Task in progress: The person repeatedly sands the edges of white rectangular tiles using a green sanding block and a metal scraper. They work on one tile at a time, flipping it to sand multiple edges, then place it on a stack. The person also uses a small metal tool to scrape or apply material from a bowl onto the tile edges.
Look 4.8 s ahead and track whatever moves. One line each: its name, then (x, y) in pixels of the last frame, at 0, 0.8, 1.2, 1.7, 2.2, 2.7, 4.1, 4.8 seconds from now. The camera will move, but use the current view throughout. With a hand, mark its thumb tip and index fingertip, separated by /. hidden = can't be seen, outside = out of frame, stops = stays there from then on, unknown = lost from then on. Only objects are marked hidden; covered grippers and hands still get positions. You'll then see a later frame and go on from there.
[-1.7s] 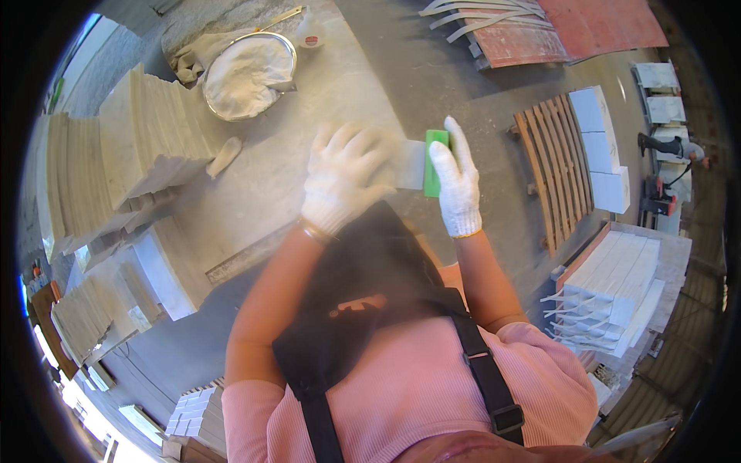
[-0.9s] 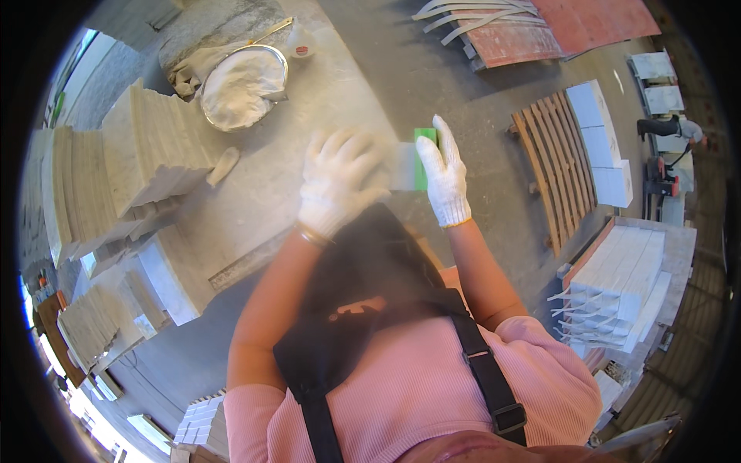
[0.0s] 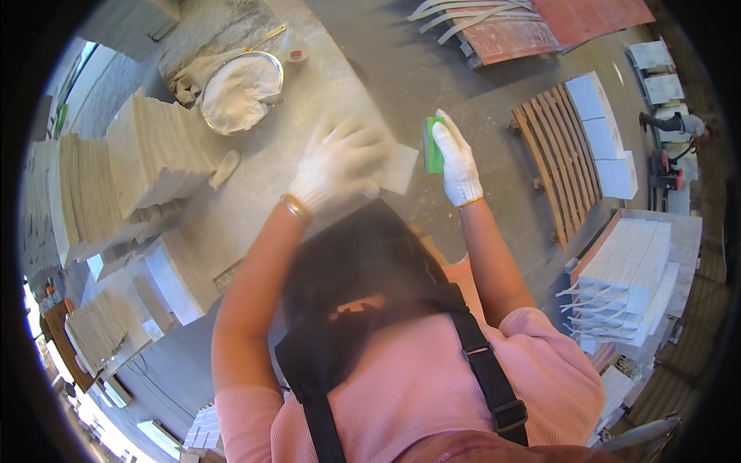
green sanding block: (433, 145) (437, 165) (424, 151) (423, 149) (428, 158) (425, 154) (419, 143) (452, 173)
white marble tile: (376, 161) (383, 146) (387, 145) (388, 144) (388, 144) (386, 145) (386, 144) (378, 147)
left hand: (372, 192)/(385, 153) (388, 175)/(376, 119) (392, 174)/(379, 118) (392, 174)/(376, 116) (392, 176)/(375, 116) (393, 178)/(378, 117) (392, 176)/(378, 116) (376, 175)/(369, 121)
right hand: (433, 126)/(436, 112) (448, 145)/(434, 128) (419, 137)/(418, 116) (419, 138)/(419, 115) (422, 148)/(424, 120) (418, 149)/(423, 119) (413, 130)/(414, 110) (477, 149)/(434, 137)

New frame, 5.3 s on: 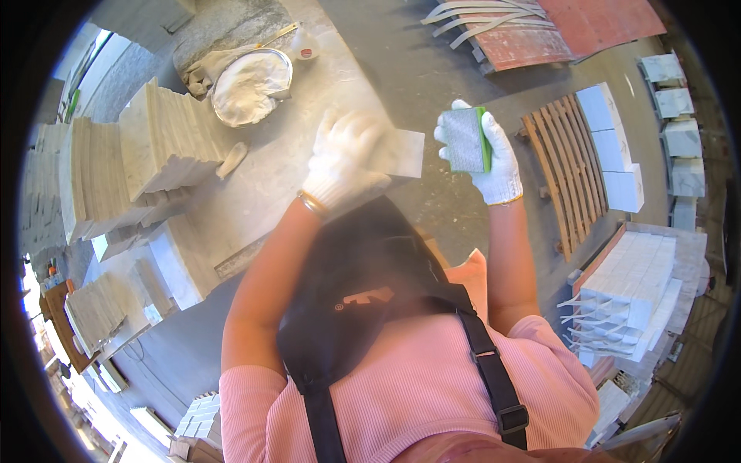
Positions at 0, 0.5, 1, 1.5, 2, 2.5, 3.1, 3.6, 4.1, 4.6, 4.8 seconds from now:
green sanding block: (467, 140) (406, 119) (306, 134) stops
white marble tile: (381, 150) (343, 184) (300, 215) (322, 246) (337, 229) (362, 210) (332, 228) (246, 255) (173, 268) (173, 254) (176, 246)
left hand: (380, 173)/(381, 126) (347, 214)/(327, 156) (328, 243)/(278, 193) (343, 283)/(309, 212) (344, 257)/(306, 205) (281, 246)/(288, 220) (258, 223)/(298, 204) (226, 280)/(231, 255) (180, 293)/(181, 276) (197, 250)/(156, 241) (207, 244)/(164, 227)
right hand: (487, 115)/(454, 105) (410, 91)/(397, 81) (332, 153)/(336, 113) (364, 155)/(350, 136) (370, 216)/(354, 191) (413, 194)/(392, 172) (380, 199)/(363, 188) (348, 161)/(329, 167) (351, 167)/(334, 169) (338, 180)/(327, 177) (345, 180)/(333, 178)

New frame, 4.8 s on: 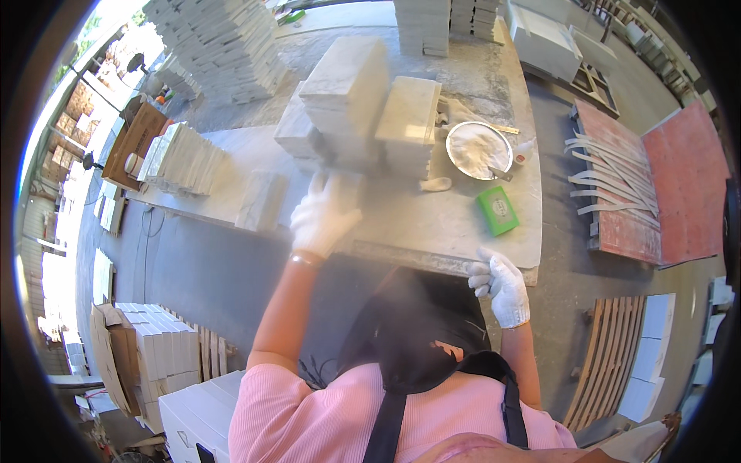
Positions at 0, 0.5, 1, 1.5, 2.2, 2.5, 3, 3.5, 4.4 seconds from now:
white marble tile: (410, 110) (411, 110) (412, 115) (444, 214) (459, 278) (462, 279) (460, 265) (464, 272) (484, 253)
left hand: (363, 218)/(335, 175) (399, 147)/(378, 132) (397, 128)/(387, 119) (433, 251)/(418, 202) (447, 286)/(453, 266) (451, 285)/(456, 267) (446, 271)/(452, 254) (442, 231)/(451, 220) (429, 251)/(446, 253)
right hand: (496, 257)/(481, 251) (484, 236)/(470, 230) (466, 205)/(453, 192) (472, 216)/(453, 197) (512, 224)/(488, 227) (501, 241)/(484, 236) (477, 290)/(464, 284) (479, 289)/(468, 278) (501, 272)/(486, 262)

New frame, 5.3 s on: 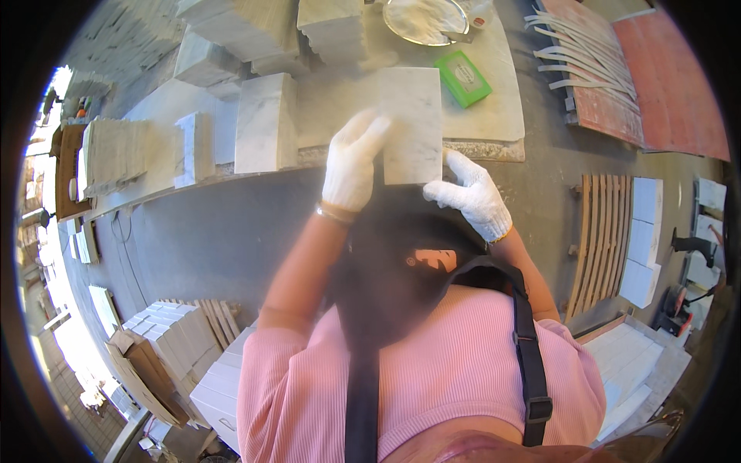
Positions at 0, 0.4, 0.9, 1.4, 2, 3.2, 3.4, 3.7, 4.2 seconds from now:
white marble tile: (411, 125) (393, 114) (312, 122) (260, 125) (255, 121) stops
white marble tile: (329, 12) (329, 12) (329, 12) (329, 12) outside (416, 131) (342, 136) (194, 158) (197, 148)
left hand: (381, 122)/(387, 109) (362, 115)/(371, 100) (283, 123)/(289, 111) (236, 114)/(225, 104) (377, 25)/(308, 1) (401, 170)/(392, 123) (317, 174)/(308, 133) (173, 180)/(171, 164) (185, 159)/(169, 158)
right hand: (428, 184)/(423, 150) (432, 183)/(440, 132) (458, 151)/(466, 113) (454, 154)/(460, 119) (447, 152)/(450, 121) (453, 105)/(424, 99) (466, 110)/(435, 109) (459, 116)/(431, 116) (461, 120)/(442, 120)

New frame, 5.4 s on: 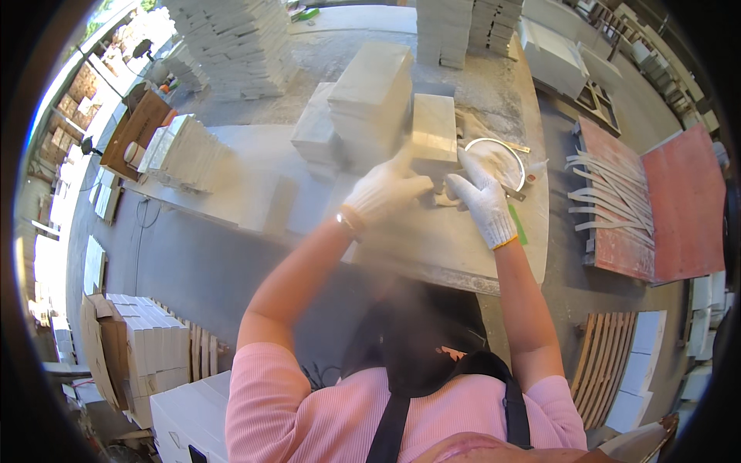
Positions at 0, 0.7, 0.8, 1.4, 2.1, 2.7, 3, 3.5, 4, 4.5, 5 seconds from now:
white marble tile: (434, 128) (442, 170) (442, 172) (467, 279) (474, 270) (477, 264) (468, 269) (457, 245) (462, 261) (464, 262) (474, 217)
left hand: (427, 184)/(418, 160) (410, 186)/(422, 177) (412, 188)/(424, 179) (455, 271)/(463, 254) (452, 249)/(465, 247) (447, 281)/(456, 268) (451, 275)/(461, 261) (446, 262)/(453, 248) (460, 286)/(465, 284) (468, 250)/(462, 232) (472, 208)/(463, 205)
right hand: (451, 177)/(455, 147) (464, 193)/(450, 189) (465, 200)/(452, 196) (509, 228)/(494, 230) (498, 257)/(487, 250) (504, 249)/(491, 247) (492, 247)/(481, 242) (469, 285)/(475, 262) (485, 281)/(481, 266) (493, 259)/(485, 252) (512, 198)/(514, 189)

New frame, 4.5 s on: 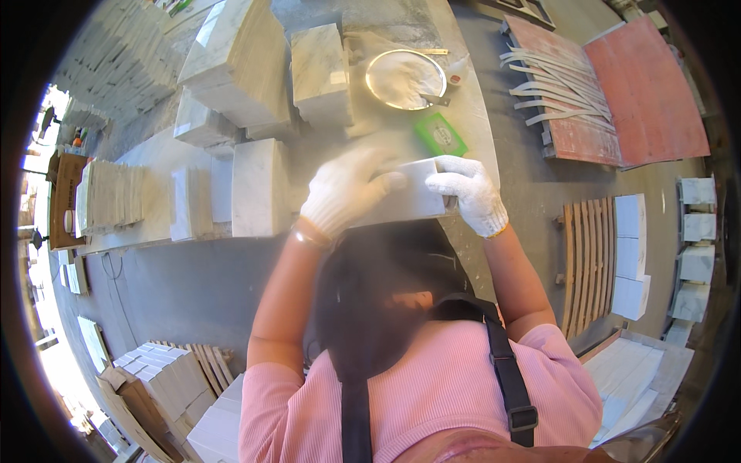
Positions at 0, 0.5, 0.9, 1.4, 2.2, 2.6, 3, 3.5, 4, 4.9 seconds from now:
white marble tile: (396, 193) (398, 142) (400, 141) (401, 139) (400, 138) (401, 139) (400, 140) (400, 139) (399, 139) (375, 143)
flat metal scraper: (435, 101) (434, 99) (430, 93) (428, 92) (426, 87) (425, 93) (428, 91) (426, 92) (435, 95) hidden
left hand: (397, 178)/(387, 160) (392, 129)/(383, 129) (396, 125)/(388, 126) (396, 125)/(386, 127) (393, 124)/(386, 126) (396, 125)/(387, 125) (396, 126)/(387, 127) (396, 125)/(386, 127) (393, 124)/(385, 126) (371, 121)/(368, 123)
right hand: (430, 180)/(419, 174) (437, 107)/(437, 97) (449, 93)/(443, 88) (446, 91)/(438, 85) (447, 91)/(441, 81) (441, 93)/(433, 87) (448, 94)/(440, 85) (449, 95)/(442, 86) (457, 98)/(450, 90) (441, 84)/(454, 62)

